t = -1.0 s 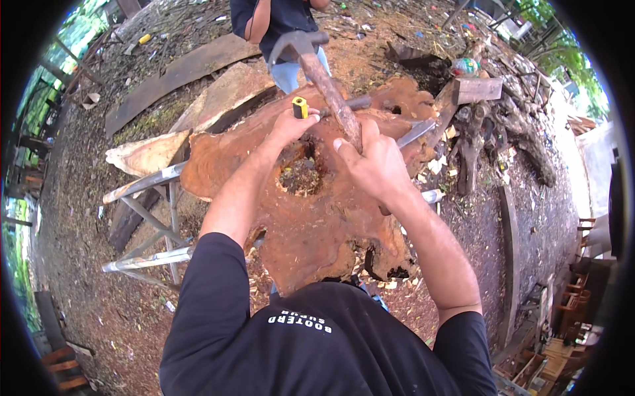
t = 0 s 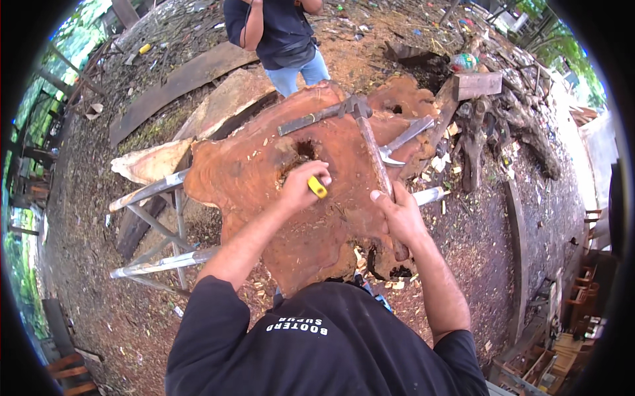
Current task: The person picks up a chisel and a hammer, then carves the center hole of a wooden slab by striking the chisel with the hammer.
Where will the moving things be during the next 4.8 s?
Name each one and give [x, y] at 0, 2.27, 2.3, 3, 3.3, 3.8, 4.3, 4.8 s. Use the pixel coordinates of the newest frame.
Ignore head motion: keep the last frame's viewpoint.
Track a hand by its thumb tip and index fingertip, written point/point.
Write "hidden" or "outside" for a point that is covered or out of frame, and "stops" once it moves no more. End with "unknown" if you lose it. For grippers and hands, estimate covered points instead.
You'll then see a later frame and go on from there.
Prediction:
yellow and black handled chisel: [313, 181] [281, 120] [282, 120] [284, 122] [290, 126] [285, 123] [283, 122] [297, 119]
claw hammer with long wooden handle: [377, 163] [355, 140] [354, 140] [314, 105] [316, 135] [315, 129] [315, 128] [365, 137]
left hand: [329, 176]/[326, 170] [301, 121]/[282, 109] [301, 121]/[282, 109] [302, 122]/[285, 123] [300, 124]/[289, 121] [300, 124]/[284, 123] [297, 120]/[280, 124] [308, 118]/[300, 117]
right hand: [374, 190]/[380, 195] [364, 178]/[373, 182] [362, 177]/[372, 181] [329, 151]/[355, 142] [333, 163]/[354, 153] [329, 157]/[352, 149] [327, 155]/[347, 152] [358, 161]/[368, 170]

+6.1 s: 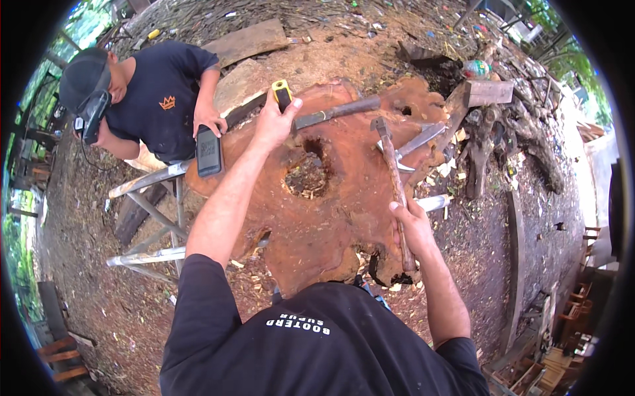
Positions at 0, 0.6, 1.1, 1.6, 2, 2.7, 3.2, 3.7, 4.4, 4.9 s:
claw hammer with long wooden handle: [395, 180] [361, 48] [349, 24] [349, 23] [319, 83] [346, 24] [320, 50] [315, 78] [330, 26] [326, 105]
left hand: [298, 96]/[287, 91] [299, 97]/[290, 94] [302, 98]/[292, 96] [297, 98]/[290, 95] [303, 101]/[293, 96] [300, 102]/[291, 98] [301, 104]/[292, 101] [299, 106]/[291, 103] [298, 106]/[289, 104] [292, 108]/[286, 107]
right hand: [393, 201]/[392, 205] [353, 81]/[381, 89] [325, 57]/[357, 59] [328, 58]/[360, 58] [327, 106]/[353, 98] [330, 44]/[357, 49] [329, 80]/[357, 78] [322, 99]/[348, 91] [315, 46]/[351, 45] [334, 130]/[356, 127]

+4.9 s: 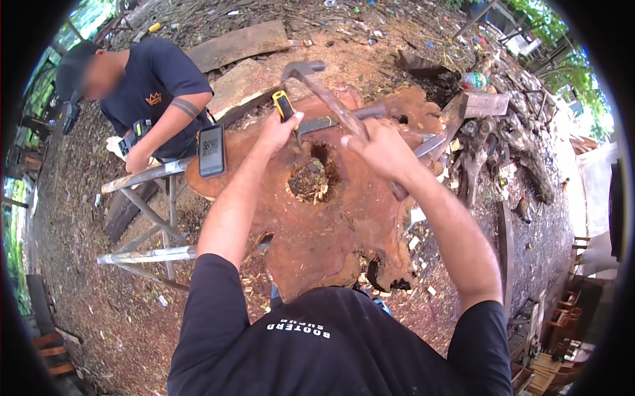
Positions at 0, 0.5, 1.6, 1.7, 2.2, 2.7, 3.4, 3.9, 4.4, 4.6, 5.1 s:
yellow and black handled chisel: [287, 113] [362, 168] [289, 113] [291, 112] [290, 103] [288, 104] [292, 105] [291, 105] [289, 107] stops
claw hammer with long wooden handle: [339, 111] [412, 215] [410, 231] [411, 224] [380, 63] [318, 63] [335, 62] [371, 50] [392, 32] [322, 117] [325, 116]
left hand: [299, 111]/[293, 109] [397, 174]/[392, 169] [299, 81]/[294, 89] [305, 81]/[297, 90] [309, 90]/[299, 99] [305, 93]/[297, 97] [312, 92]/[301, 100] [312, 92]/[301, 99] [309, 95]/[299, 102] [306, 96]/[297, 102] [306, 100]/[297, 107]
right hand: [347, 136]/[366, 134] [403, 240]/[405, 242] [404, 262]/[403, 261] [405, 255]/[406, 255] [382, 127]/[407, 124] [334, 100]/[367, 100] [339, 113]/[367, 109] [349, 90]/[379, 96] [348, 50]/[379, 56] [336, 140]/[356, 131] [339, 139]/[361, 128]

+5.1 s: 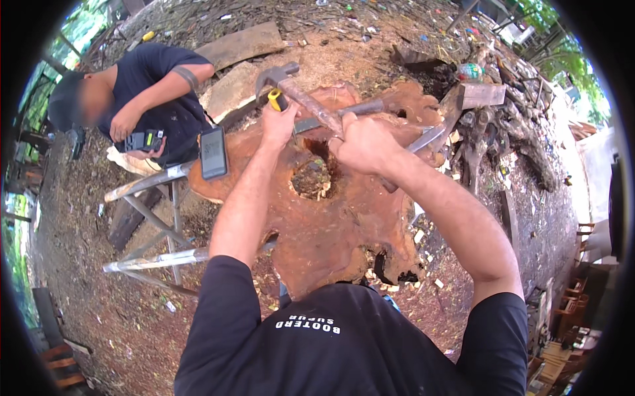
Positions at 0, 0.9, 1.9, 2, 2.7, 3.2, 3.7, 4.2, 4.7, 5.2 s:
yellow and black handled chisel: [283, 109] [296, 102] [291, 109] [281, 106] [287, 105] [330, 128] [290, 107] [292, 111] stops
claw hammer with long wooden handle: [320, 113] [425, 196] [411, 198] [411, 199] [405, 197] [404, 198] [407, 200] [406, 123] [339, 101] [333, 92]
left hand: [301, 99]/[292, 106] [319, 86]/[307, 90] [305, 90]/[296, 95] [293, 86]/[285, 92] [305, 94]/[297, 97] [352, 123]/[343, 123] [309, 99]/[301, 102] [311, 105]/[303, 108] [309, 105]/[301, 109] [306, 106]/[302, 109]
right hand: [336, 135]/[357, 122] [421, 225]/[422, 231] [408, 227]/[409, 232] [409, 229]/[409, 233] [402, 228]/[404, 231] [401, 231]/[402, 235] [404, 230]/[404, 233] [408, 187]/[418, 179] [357, 137]/[379, 132] [348, 125]/[371, 118]

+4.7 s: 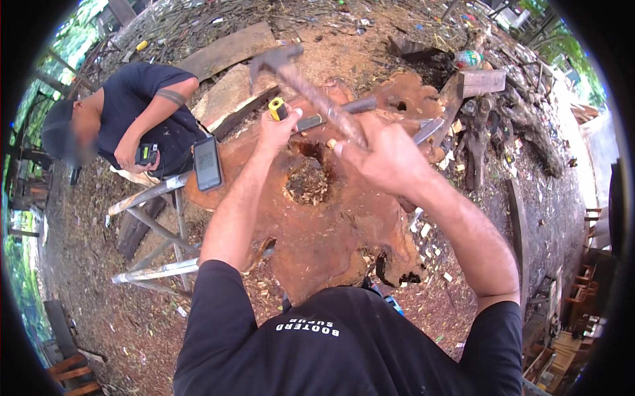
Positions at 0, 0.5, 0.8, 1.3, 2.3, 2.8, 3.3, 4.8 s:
yellow and black handled chisel: [282, 117] [279, 117] [278, 119] [279, 116] [276, 123] [272, 125] [266, 127] [274, 134]
claw hammer with long wooden handle: [322, 104] [317, 95] [313, 126] [313, 112] [289, 69] [287, 53] [274, 50] [326, 130]
left hand: [300, 107]/[292, 112] [297, 109]/[293, 112] [297, 108]/[293, 111] [294, 110]/[290, 115] [289, 111]/[286, 113] [283, 110]/[280, 117] [279, 114]/[279, 112] [288, 119]/[286, 126]
right hand: [344, 141]/[368, 133] [334, 129]/[360, 119] [331, 138]/[354, 123] [333, 132]/[353, 121] [309, 116]/[336, 94] [290, 95]/[322, 81] [276, 92]/[312, 72] [346, 160]/[364, 152]

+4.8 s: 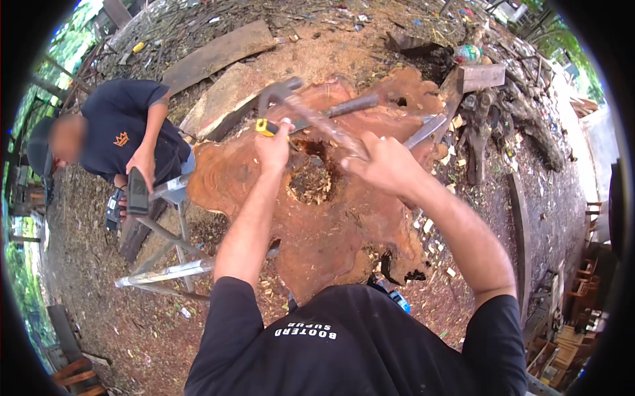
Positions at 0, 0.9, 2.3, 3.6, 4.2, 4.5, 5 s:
yellow and black handled chisel: [276, 133] [294, 148] [344, 200] [350, 155] [348, 149] [326, 170] [352, 153]
claw hammer with long wooden handle: [329, 129] [400, 208] [394, 220] [441, 226] [434, 197] [405, 185] [427, 189]
left hand: [290, 117]/[288, 124] [313, 138]/[308, 142] [351, 204]/[353, 196] [372, 153]/[363, 150] [372, 145]/[360, 142] [339, 165]/[329, 165] [373, 151]/[363, 145]
right hand: [351, 159]/[369, 150] [402, 245]/[404, 243] [396, 258]/[395, 245] [420, 245]/[422, 240] [415, 206]/[415, 200] [400, 210]/[405, 204] [413, 208]/[416, 205]

